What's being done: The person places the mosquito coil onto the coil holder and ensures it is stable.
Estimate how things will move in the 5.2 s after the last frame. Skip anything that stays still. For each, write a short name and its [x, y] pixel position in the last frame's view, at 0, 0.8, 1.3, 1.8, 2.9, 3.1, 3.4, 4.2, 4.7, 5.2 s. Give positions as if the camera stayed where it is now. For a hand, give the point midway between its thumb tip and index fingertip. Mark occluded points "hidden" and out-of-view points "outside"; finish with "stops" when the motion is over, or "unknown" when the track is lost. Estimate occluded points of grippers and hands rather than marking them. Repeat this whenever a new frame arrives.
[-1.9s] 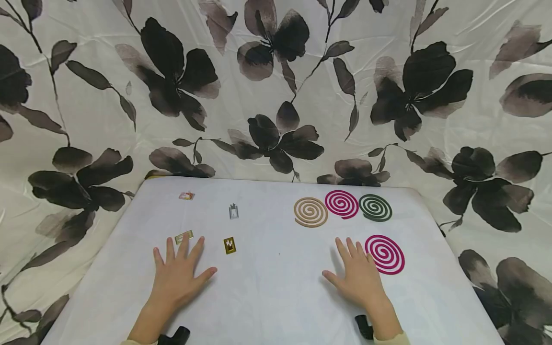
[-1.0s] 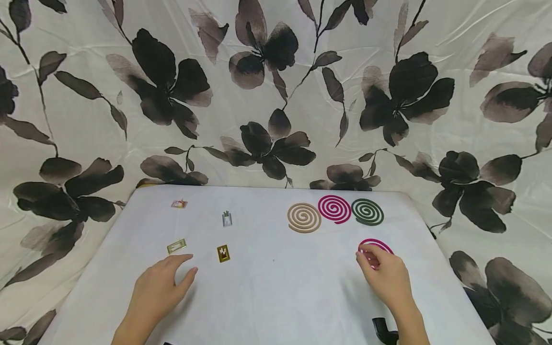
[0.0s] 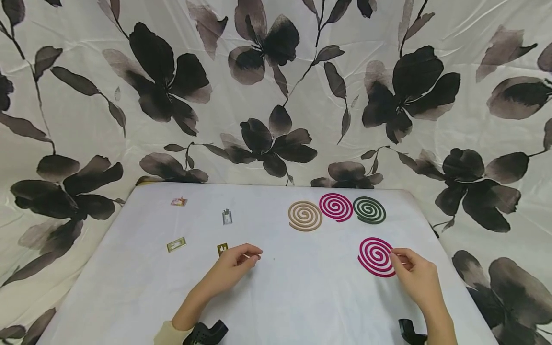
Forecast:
left hand: [253, 254] [296, 252] [316, 253] [329, 250] [341, 242] [342, 242] [342, 242] [349, 243] [350, 245] [353, 240]
right hand: [381, 251] [392, 251] [395, 252] [396, 253] [393, 252] [392, 252] [391, 253] [388, 255] [385, 255] [384, 252]

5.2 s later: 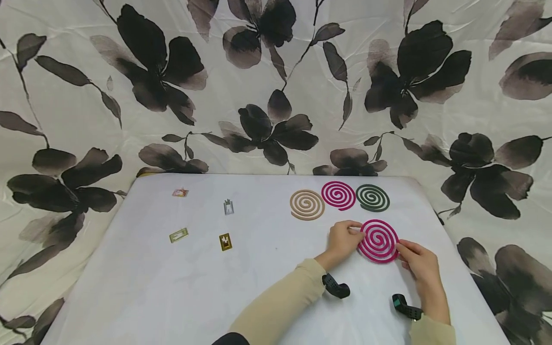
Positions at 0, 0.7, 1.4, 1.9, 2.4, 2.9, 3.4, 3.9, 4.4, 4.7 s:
magenta spiral mosquito coil: [378, 241] [373, 229] [361, 227] [352, 227] [342, 228] [332, 229] [318, 229] [307, 230] [299, 233] [295, 233]
left hand: [355, 230] [347, 217] [334, 215] [326, 217] [315, 220] [307, 221] [294, 221] [283, 221] [279, 224] [275, 224]
right hand: [387, 241] [383, 226] [370, 222] [362, 223] [350, 224] [341, 225] [327, 224] [316, 224] [307, 225] [304, 225]

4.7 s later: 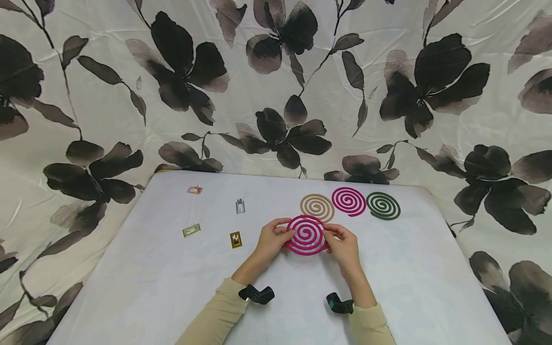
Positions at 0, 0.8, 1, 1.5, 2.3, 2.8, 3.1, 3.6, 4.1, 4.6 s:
magenta spiral mosquito coil: [305, 235] [297, 236] [294, 236] [285, 235] [273, 236] [266, 237] [263, 237] [259, 239] [255, 239] [252, 241]
left hand: [286, 225] [278, 228] [276, 228] [267, 228] [254, 229] [249, 231] [245, 230] [240, 232] [237, 233] [234, 234]
right hand: [315, 228] [306, 228] [302, 230] [293, 230] [279, 229] [274, 231] [270, 230] [265, 231] [262, 231] [259, 232]

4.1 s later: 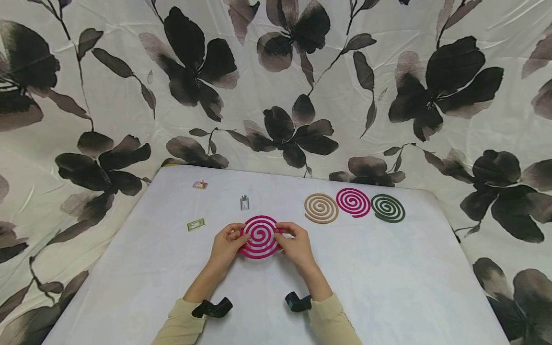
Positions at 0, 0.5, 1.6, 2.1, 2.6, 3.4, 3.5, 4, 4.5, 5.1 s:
magenta spiral mosquito coil: [260, 237] [256, 238] [248, 241] [246, 241] [243, 240] stops
left hand: [242, 229] [238, 230] [230, 234] [228, 235] [227, 234] [229, 232] stops
right hand: [267, 229] [263, 230] [255, 232] [253, 232] [250, 230] [241, 231] [240, 231] [236, 231] stops

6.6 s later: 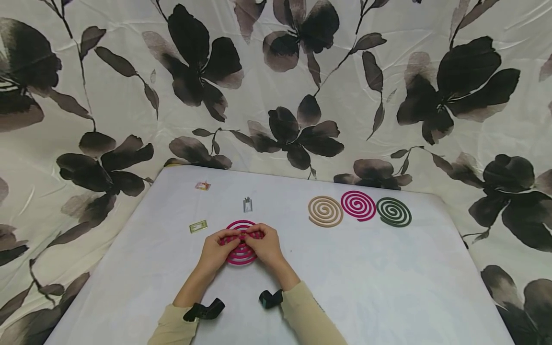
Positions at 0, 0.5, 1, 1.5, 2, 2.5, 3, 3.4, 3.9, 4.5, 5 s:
left hand: [233, 235] [234, 236] [234, 236] [235, 235] [235, 236] [236, 234] [235, 235] [235, 233] [233, 231] [232, 228] [226, 225]

